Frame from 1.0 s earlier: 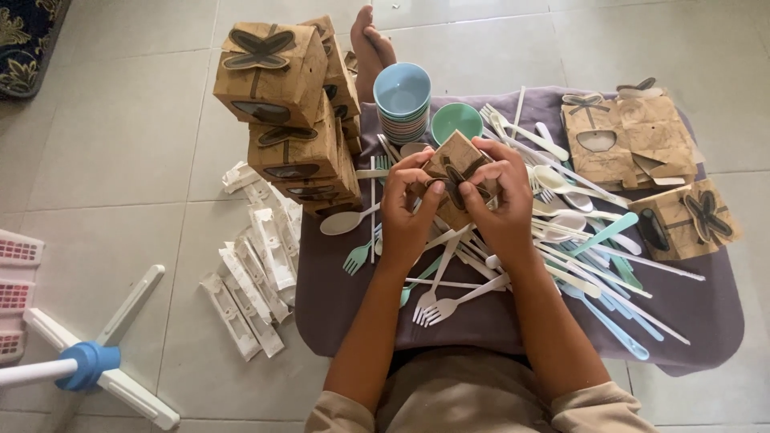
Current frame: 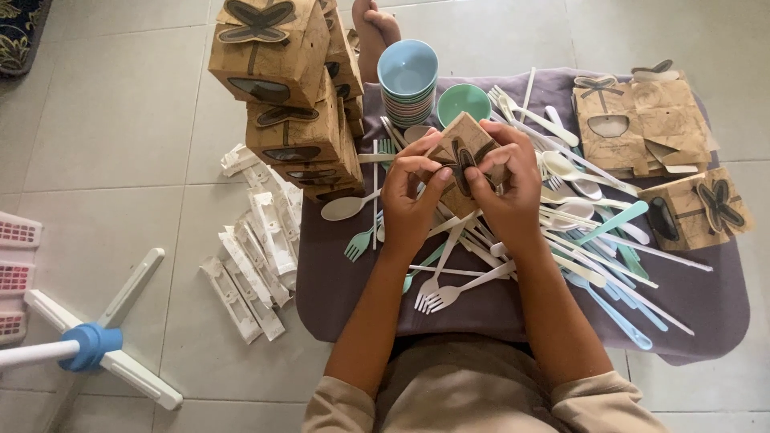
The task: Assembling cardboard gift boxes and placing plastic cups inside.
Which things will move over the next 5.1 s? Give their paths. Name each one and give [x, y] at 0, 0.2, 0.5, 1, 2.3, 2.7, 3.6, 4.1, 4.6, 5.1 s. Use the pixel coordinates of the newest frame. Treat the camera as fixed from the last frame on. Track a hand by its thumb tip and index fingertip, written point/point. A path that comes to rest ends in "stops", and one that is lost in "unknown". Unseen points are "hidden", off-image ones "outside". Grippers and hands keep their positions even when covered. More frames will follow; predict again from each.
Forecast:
left hand: [450, 168]/[439, 168] [449, 168]/[437, 168] [448, 168]/[438, 167] [449, 168]/[439, 167] [449, 168]/[439, 169] [448, 167]/[439, 167] [446, 166]/[436, 169] [446, 168]/[436, 166] [443, 168]/[435, 166] [447, 171]/[419, 138]

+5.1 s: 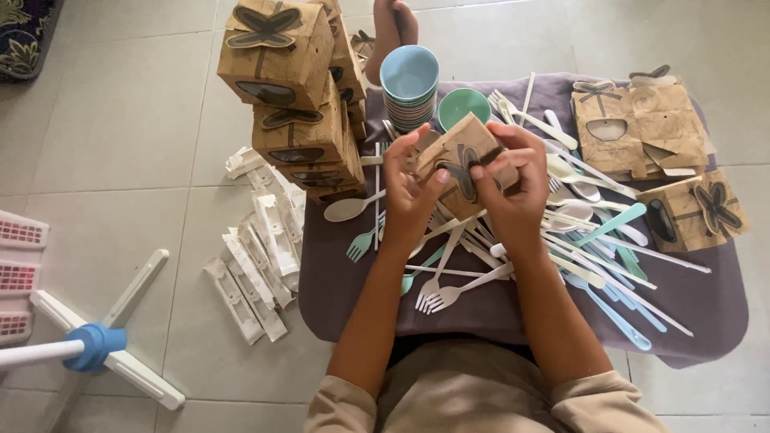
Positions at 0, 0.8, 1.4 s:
brown cardboard gift box with a dark bow: [466, 166] [435, 149] [440, 149]
left hand: [446, 171]/[419, 138] [415, 161]/[391, 132] [421, 162]/[400, 136]
right hand: [469, 164]/[489, 169] [420, 208]/[450, 140] [429, 195]/[469, 140]

